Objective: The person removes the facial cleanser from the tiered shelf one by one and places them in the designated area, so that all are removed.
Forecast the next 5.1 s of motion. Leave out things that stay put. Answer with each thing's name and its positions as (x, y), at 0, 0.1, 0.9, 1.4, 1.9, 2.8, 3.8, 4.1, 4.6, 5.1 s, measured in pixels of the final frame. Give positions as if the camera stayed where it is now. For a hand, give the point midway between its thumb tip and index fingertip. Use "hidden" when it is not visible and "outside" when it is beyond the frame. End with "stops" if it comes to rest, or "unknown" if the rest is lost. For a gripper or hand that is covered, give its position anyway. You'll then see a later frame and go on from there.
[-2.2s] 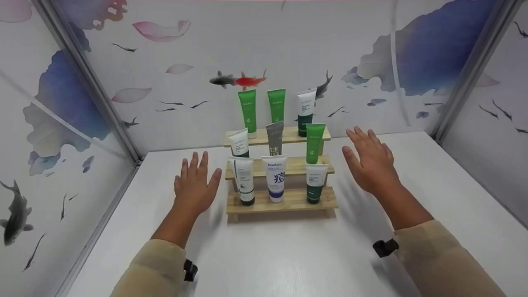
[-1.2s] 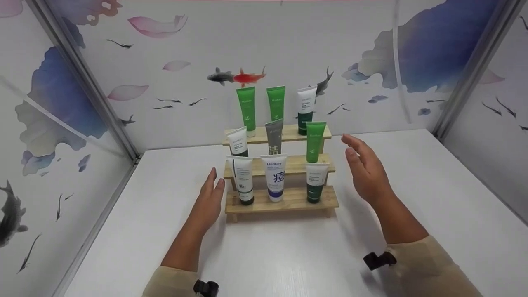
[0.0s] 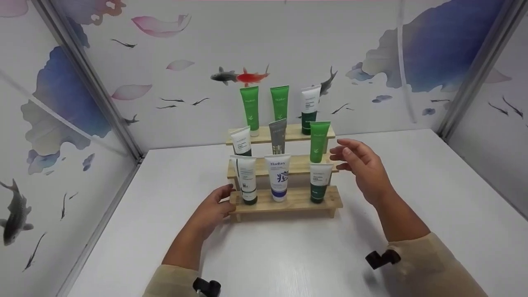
white and dark green cleanser tube: (309, 110) (309, 110) (309, 110) (309, 110) (309, 110) (329, 108) (355, 136) (355, 146) (354, 166) (351, 176)
right hand: (343, 145) (343, 142) (342, 107) (326, 89) (321, 95) (341, 94) (367, 120) (365, 130) (361, 149) (358, 159)

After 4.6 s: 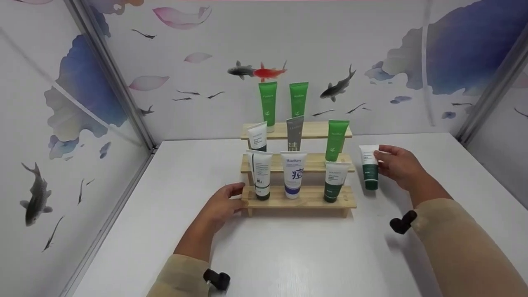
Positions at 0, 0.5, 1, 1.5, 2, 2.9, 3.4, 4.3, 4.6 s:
white and dark green cleanser tube: (370, 167) (366, 177) (365, 180) stops
right hand: (376, 150) (373, 160) (371, 164) (377, 166) (379, 165) (375, 137) (363, 118) (346, 93) (338, 88)

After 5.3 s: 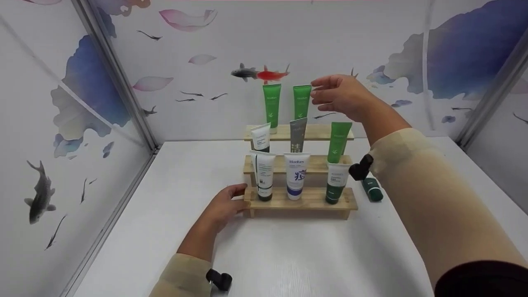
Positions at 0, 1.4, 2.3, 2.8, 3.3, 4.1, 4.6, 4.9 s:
green cleanser tube: (301, 104) (369, 106) (393, 146) (389, 168) (385, 178) (382, 182) stops
right hand: (314, 92) (378, 95) (402, 133) (398, 151) (393, 162) (389, 168) (394, 168) (396, 166)

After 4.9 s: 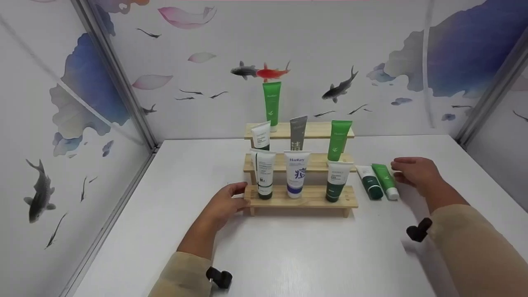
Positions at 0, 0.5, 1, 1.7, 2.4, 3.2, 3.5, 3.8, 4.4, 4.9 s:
green cleanser tube: (271, 105) (271, 105) (271, 105) (271, 105) (271, 105) (273, 104) (272, 104) (273, 103) (310, 86) (365, 94)
right hand: (396, 163) (395, 143) (381, 125) (362, 96) (305, 83) (281, 90) (281, 93) (281, 92) (320, 76) (373, 84)

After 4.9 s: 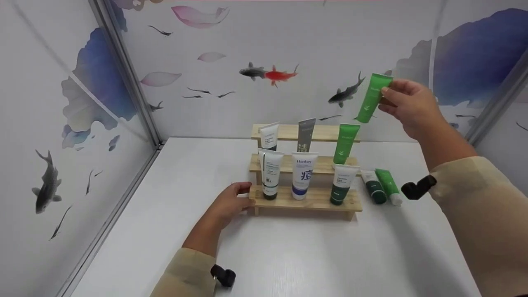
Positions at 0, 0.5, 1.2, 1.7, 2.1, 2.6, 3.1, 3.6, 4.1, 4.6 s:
green cleanser tube: (373, 100) (398, 126) (414, 159) (410, 178) (408, 182) (405, 184) (404, 185) stops
right hand: (382, 90) (407, 115) (420, 149) (419, 164) (417, 169) (414, 172) (412, 174) (418, 173) (403, 157) (390, 151)

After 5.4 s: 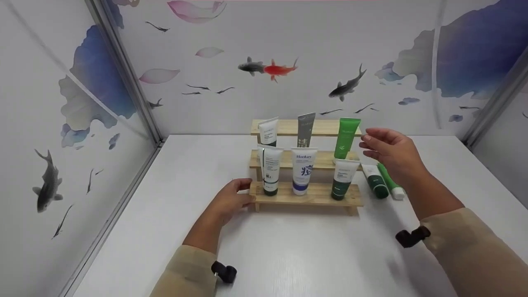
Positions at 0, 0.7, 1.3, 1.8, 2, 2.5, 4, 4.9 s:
green cleanser tube: (346, 139) (345, 139) (363, 139) (399, 145) (410, 151) (429, 160) (421, 179) (423, 181)
right hand: (367, 136) (353, 135) (369, 134) (405, 142) (416, 148) (433, 156) (430, 170) (435, 168)

